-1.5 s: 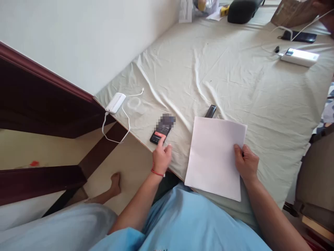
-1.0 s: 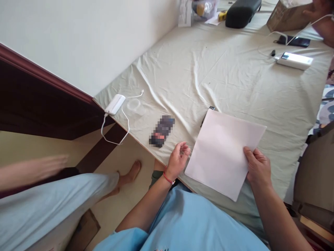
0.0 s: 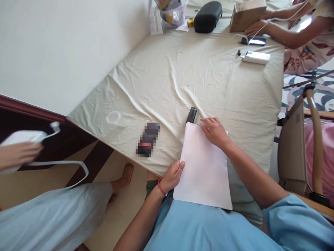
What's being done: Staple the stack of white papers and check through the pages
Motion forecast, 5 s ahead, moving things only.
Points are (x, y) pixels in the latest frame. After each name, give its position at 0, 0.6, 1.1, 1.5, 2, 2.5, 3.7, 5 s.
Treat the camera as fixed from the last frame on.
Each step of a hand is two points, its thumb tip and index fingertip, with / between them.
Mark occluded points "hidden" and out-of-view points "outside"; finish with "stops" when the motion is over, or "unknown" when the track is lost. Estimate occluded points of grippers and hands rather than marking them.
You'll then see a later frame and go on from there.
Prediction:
left hand: (186, 161)/(186, 169) (185, 137)/(186, 139) (188, 136)/(191, 140) (189, 140)/(188, 146) (190, 151)/(191, 155) (183, 151)/(184, 158) (180, 157)/(178, 165) (173, 159)/(175, 161)
right hand: (203, 124)/(200, 121) (191, 126)/(190, 131) (190, 128)/(188, 129) (195, 123)/(195, 128) (195, 126)/(194, 130) (195, 122)/(195, 125) (213, 126)/(209, 119) (221, 133)/(224, 135)

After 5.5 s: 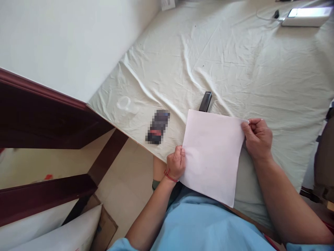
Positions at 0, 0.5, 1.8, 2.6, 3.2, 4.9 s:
stack of white papers: (212, 155) (212, 155) (210, 154) (218, 146) (214, 148) (213, 149)
right hand: (243, 123)/(245, 125) (242, 123)/(245, 126) (240, 122)/(244, 125) (252, 121)/(256, 124) (246, 124)/(247, 128) (247, 125)/(250, 118)

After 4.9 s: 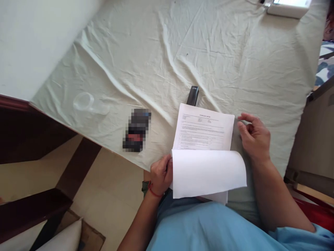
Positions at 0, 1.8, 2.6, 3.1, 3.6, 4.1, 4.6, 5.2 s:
stack of white papers: (204, 152) (205, 162) (203, 152) (204, 151) (205, 152) (204, 151) (204, 157) (204, 157)
right hand: (238, 124)/(241, 116) (275, 221)/(264, 203) (236, 128)/(246, 126) (240, 128)/(242, 125) (246, 123)/(247, 122) (246, 140)/(248, 140) (257, 205)/(252, 201) (260, 210)/(248, 202)

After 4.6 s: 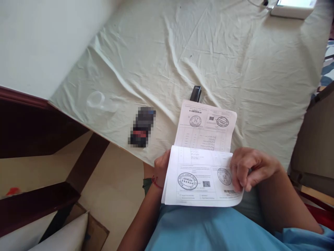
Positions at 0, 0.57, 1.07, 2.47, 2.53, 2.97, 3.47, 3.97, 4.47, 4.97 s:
stack of white papers: (204, 152) (203, 152) (205, 149) (205, 154) (203, 155) (204, 160) (201, 158) (201, 157) (206, 160) (217, 173)
right hand: (254, 196)/(248, 192) (256, 201)/(245, 193) (256, 145)/(256, 143) (221, 138)/(218, 134) (220, 140)/(216, 136) (222, 142)/(215, 139) (220, 141)/(216, 145) (225, 132)/(217, 135) (228, 130)/(231, 112) (189, 136)/(182, 133)

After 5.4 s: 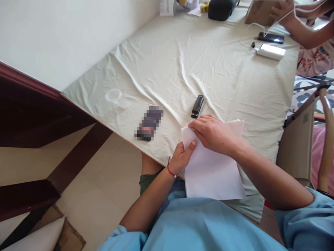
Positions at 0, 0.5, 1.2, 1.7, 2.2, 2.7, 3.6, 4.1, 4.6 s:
stack of white papers: (212, 161) (214, 164) (207, 151) (206, 150) (206, 152) (204, 151) (205, 159) (198, 156) (201, 146)
left hand: (194, 140)/(199, 146) (195, 136)/(195, 139) (192, 125)/(191, 127) (190, 124)/(192, 126) (188, 123)/(192, 127) (189, 123)/(192, 127) (186, 132)/(187, 138) (172, 132)/(174, 137) (179, 134)/(179, 139)
right hand: (192, 129)/(191, 133) (196, 122)/(200, 130) (201, 113)/(200, 117) (229, 118)/(230, 122) (231, 121)/(234, 125) (203, 113)/(194, 105) (217, 118)/(215, 111) (219, 123)/(214, 121) (222, 122)/(221, 120)

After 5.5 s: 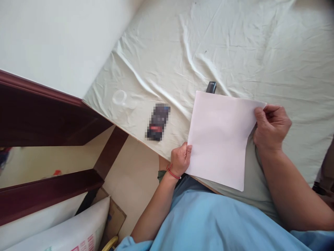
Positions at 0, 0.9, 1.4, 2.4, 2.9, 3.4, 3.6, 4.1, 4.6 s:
right hand: (257, 108)/(261, 110) (254, 109)/(262, 111) (257, 110)/(258, 108) (270, 136)/(277, 132) (278, 171)/(279, 173) (290, 180)/(274, 180) (272, 108)/(274, 113) (253, 115)/(260, 110) (256, 116)/(266, 107)

